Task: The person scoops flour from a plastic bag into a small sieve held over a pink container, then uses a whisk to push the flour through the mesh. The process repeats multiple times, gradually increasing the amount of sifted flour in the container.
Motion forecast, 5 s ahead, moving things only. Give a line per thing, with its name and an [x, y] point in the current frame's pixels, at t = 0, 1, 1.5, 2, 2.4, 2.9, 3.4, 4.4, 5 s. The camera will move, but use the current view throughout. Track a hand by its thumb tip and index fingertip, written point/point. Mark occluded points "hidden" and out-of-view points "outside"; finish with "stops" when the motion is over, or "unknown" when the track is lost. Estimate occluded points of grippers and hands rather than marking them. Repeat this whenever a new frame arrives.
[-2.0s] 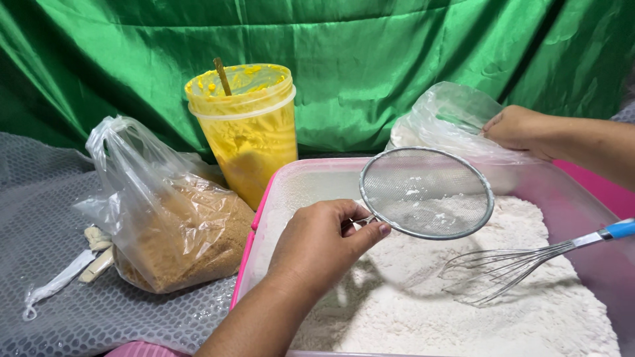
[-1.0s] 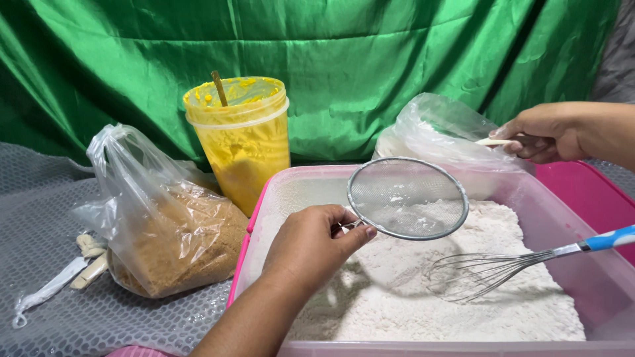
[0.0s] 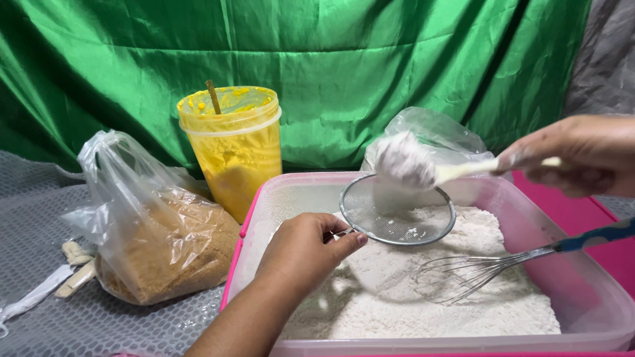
whisk with blue and white handle: [531, 255] [531, 255] [531, 255] [531, 255] [531, 255] [531, 255] [507, 228] [525, 172] [501, 156]
cream plastic spoon: [461, 170] [445, 190] [454, 191] [486, 139] [476, 161] [496, 172] [496, 172] [496, 172] hidden
right hand: [510, 161]/[507, 172] [487, 216]/[489, 200] [508, 212]/[499, 200] [525, 158]/[524, 152] [491, 166]/[497, 164] [519, 255]/[519, 248] [549, 221]/[532, 210] [512, 172]/[511, 185] [481, 154]/[471, 166]

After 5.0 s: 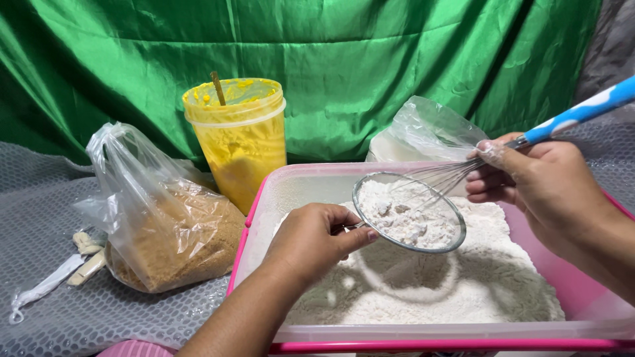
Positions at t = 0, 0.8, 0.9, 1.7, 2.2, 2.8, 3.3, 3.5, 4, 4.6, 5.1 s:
whisk with blue and white handle: [511, 146] [505, 151] [516, 151] [530, 143] [527, 148] [529, 146] [525, 151] [531, 142] [539, 144] [533, 140] [528, 146]
right hand: [490, 145]/[480, 157] [486, 155]/[473, 167] [493, 149]/[481, 165] [511, 145]/[500, 156] [506, 149]/[495, 163] [509, 149]/[499, 161] [503, 153]/[492, 166] [515, 144]/[503, 156] [516, 142]/[505, 155] [509, 137]/[501, 150] [504, 143]/[494, 159]

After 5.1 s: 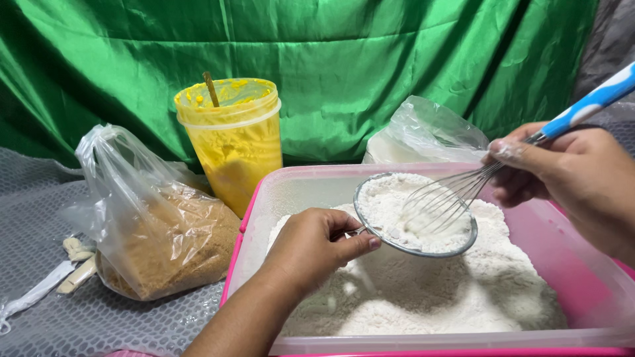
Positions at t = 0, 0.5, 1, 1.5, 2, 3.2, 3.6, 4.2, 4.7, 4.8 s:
small metal sieve: [416, 214] [417, 221] [416, 218] [420, 222] [414, 199] [428, 233] [416, 223] [420, 222] stops
whisk with blue and white handle: [524, 145] [507, 145] [506, 150] [506, 143] [544, 135] [508, 144] [532, 162] [536, 152] [534, 153] [525, 161]
left hand: [377, 245]/[364, 241] [378, 252]/[361, 246] [378, 248]/[360, 244] [380, 252]/[363, 246] [376, 235]/[362, 234] [384, 258]/[371, 256] [377, 249]/[361, 251] stops
right hand: [500, 142]/[490, 158] [486, 149]/[472, 167] [490, 156]/[475, 170] [489, 149]/[473, 162] [525, 136]/[512, 150] [490, 148]/[474, 161] [505, 160]/[497, 172] [510, 148]/[504, 164] [516, 149]/[493, 154] [515, 161]/[504, 175]

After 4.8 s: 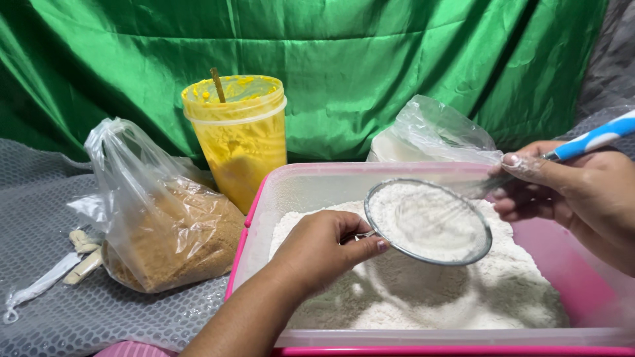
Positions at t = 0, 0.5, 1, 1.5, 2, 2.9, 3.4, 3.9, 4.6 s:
whisk with blue and white handle: [533, 164] [523, 163] [518, 162] [516, 160] [521, 161] [537, 149] [544, 148] [547, 149] [529, 146]
right hand: [523, 163]/[510, 177] [509, 159]/[498, 173] [503, 161]/[496, 172] [508, 159]/[495, 172] [508, 157]/[496, 171] [523, 141]/[513, 154] [530, 136]/[525, 153] [527, 136]/[517, 157] [522, 144]/[508, 159]

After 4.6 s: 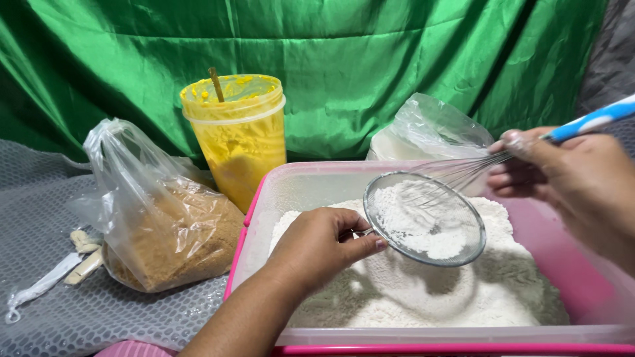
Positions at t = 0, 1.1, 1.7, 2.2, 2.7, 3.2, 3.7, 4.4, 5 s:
whisk with blue and white handle: [530, 144] [528, 138] [521, 148] [537, 146] [540, 145] [542, 142] [542, 137] [529, 151] [535, 163]
right hand: [522, 141]/[508, 157] [512, 134]/[500, 153] [508, 143]/[490, 158] [517, 139]/[509, 160] [517, 135]/[506, 154] [523, 136]/[513, 156] [525, 132]/[517, 150] [514, 148]/[502, 164] [522, 160]/[508, 174]

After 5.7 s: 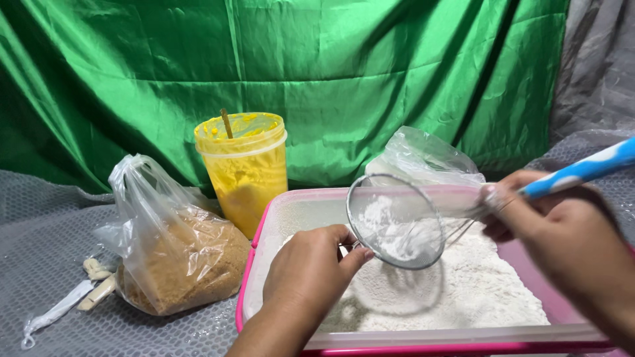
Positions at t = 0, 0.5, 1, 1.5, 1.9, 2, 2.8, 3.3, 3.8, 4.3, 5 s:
small metal sieve: [396, 221] [402, 219] [406, 224] [401, 222] [389, 211] [375, 208] [358, 183] [355, 180] stops
whisk with blue and white handle: [503, 198] [501, 196] [515, 187] [523, 181] [527, 181] [540, 180] [450, 229] [527, 216] [485, 195] [466, 205] [473, 210]
left hand: [369, 255]/[352, 250] [374, 251]/[359, 248] [375, 256]/[358, 251] [372, 256]/[354, 253] [363, 249]/[345, 247] [356, 242]/[336, 239] [343, 223]/[328, 231] stops
right hand: [494, 193]/[491, 205] [503, 192]/[488, 203] [507, 177]/[492, 184] [513, 173]/[504, 185] [529, 168]/[518, 182] [558, 163]/[545, 178] [435, 230]/[431, 242] [513, 211]/[509, 224] [473, 193]/[465, 206] [460, 203]/[449, 214] [460, 212]/[452, 226]

